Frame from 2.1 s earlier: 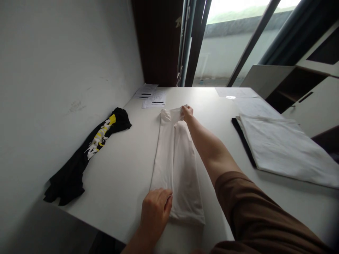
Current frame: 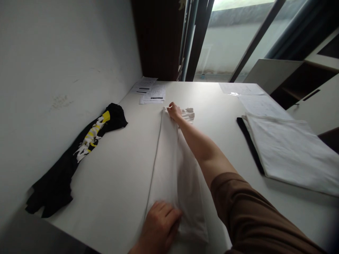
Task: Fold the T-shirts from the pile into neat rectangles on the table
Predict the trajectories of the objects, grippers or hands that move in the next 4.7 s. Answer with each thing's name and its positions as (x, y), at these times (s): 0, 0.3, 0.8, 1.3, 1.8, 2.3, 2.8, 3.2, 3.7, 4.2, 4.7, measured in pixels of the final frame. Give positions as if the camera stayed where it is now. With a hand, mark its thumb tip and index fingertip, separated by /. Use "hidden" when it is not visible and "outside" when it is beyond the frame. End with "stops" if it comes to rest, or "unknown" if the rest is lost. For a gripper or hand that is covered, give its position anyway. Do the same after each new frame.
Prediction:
white T-shirt: (176, 171) (178, 168) (178, 165) (176, 164) (177, 167) (177, 171) (178, 173) (179, 175) (185, 169) (187, 166) (188, 167)
left hand: (177, 220)/(182, 218) (177, 218)/(184, 206) (177, 224)/(182, 200) (185, 188)/(191, 173) (184, 192)/(191, 177) (168, 172)/(180, 165) (173, 177)/(181, 165) (172, 172)/(182, 170) (176, 176)/(181, 179) (176, 174)/(178, 171) (174, 167)/(183, 171)
right hand: (169, 108)/(169, 107) (161, 119)/(161, 115) (175, 120)/(174, 115) (184, 130)/(184, 124) (195, 160)/(189, 154) (202, 228)/(181, 206) (188, 231)/(173, 217) (187, 226)/(177, 216) (208, 196)/(200, 188) (215, 194)/(210, 191) (215, 202)/(206, 192)

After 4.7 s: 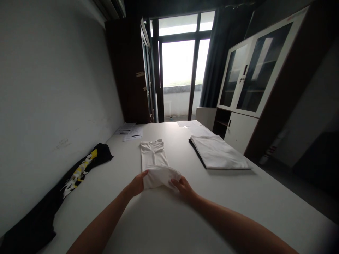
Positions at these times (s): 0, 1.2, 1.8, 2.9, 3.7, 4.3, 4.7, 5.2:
white T-shirt: (157, 167) (157, 168) (156, 185) (157, 189) (156, 184) (156, 185) (155, 184) (161, 176)
left hand: (149, 170)/(156, 174) (148, 172)/(155, 175) (137, 184)/(144, 190) (149, 163)/(152, 165) (147, 157)/(147, 158) (157, 168)/(157, 162) (153, 165)/(151, 159) (160, 175)/(159, 167)
right hand: (172, 179)/(170, 181) (169, 184)/(169, 186) (169, 191)/(161, 192) (162, 164)/(161, 165) (163, 159)/(164, 158) (160, 162)/(158, 161) (160, 164)/(158, 161) (166, 159)/(164, 156)

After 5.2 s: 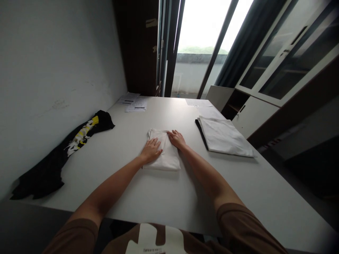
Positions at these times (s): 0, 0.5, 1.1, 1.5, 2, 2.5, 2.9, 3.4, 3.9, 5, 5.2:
white T-shirt: (162, 150) (164, 148) (165, 148) (165, 150) (170, 151) (169, 149) (168, 152) (167, 157) (158, 150) stops
left hand: (161, 150)/(161, 142) (176, 171)/(180, 159) (178, 170)/(184, 168) (182, 195)/(191, 177) (166, 155)/(168, 147) (166, 156)/(167, 147) (166, 155)/(165, 149) (163, 152)/(165, 144) (154, 144)/(152, 137) (158, 152)/(155, 140) (160, 153)/(156, 140)
right hand: (169, 135)/(167, 132) (174, 137)/(173, 132) (177, 138)/(175, 135) (178, 138)/(175, 135) (168, 143)/(167, 136) (174, 137)/(175, 132) (170, 141)/(169, 136) (170, 141)/(168, 137) (165, 148)/(162, 140) (163, 151)/(161, 140) (165, 147)/(163, 138)

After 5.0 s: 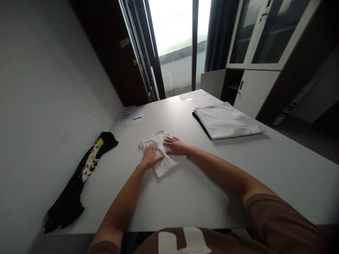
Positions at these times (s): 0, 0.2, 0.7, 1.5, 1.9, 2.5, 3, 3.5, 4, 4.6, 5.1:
left hand: (163, 157)/(158, 145) (165, 157)/(159, 146) (167, 159)/(162, 147) (170, 159)/(163, 147) (169, 158)/(163, 147) (166, 156)/(163, 148) (168, 163)/(163, 148) unknown
right hand: (167, 154)/(163, 144) (168, 150)/(164, 142) (167, 153)/(163, 145) (169, 148)/(167, 139) (170, 156)/(164, 144) (171, 158)/(165, 144) (169, 158)/(164, 147) (171, 164)/(163, 147) (165, 166)/(161, 149) stops

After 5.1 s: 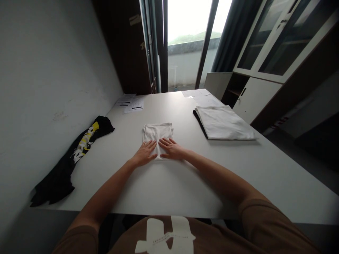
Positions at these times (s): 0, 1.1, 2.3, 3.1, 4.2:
white T-shirt: (158, 141) (158, 142) (158, 143) (162, 144) (164, 146)
left hand: (157, 155)/(158, 144) (155, 162)/(160, 150) (160, 161)/(162, 148) (164, 169)/(166, 154) (172, 177)/(174, 161)
right hand: (161, 157)/(158, 143) (164, 147)/(161, 142) (164, 145)/(163, 137) (165, 140)/(162, 134) (157, 138)/(158, 134)

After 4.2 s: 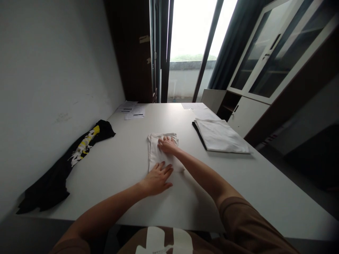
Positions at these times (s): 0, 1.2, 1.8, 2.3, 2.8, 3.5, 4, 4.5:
white T-shirt: (165, 154) (165, 155) (166, 155) (165, 155) (164, 155) (168, 162) (208, 149) (225, 126)
left hand: (173, 185)/(175, 170) (172, 193)/(178, 177) (165, 150)/(169, 148) (158, 140)/(155, 136) (153, 140)/(152, 137) (159, 143)/(162, 141) (192, 131)/(193, 126) (209, 111)/(209, 110)
right hand: (158, 145)/(159, 142) (162, 142)/(160, 137) (169, 147)/(167, 141) (170, 147)/(171, 140) (171, 140)/(172, 137) (179, 146)/(175, 139) (218, 136)/(216, 127) unknown

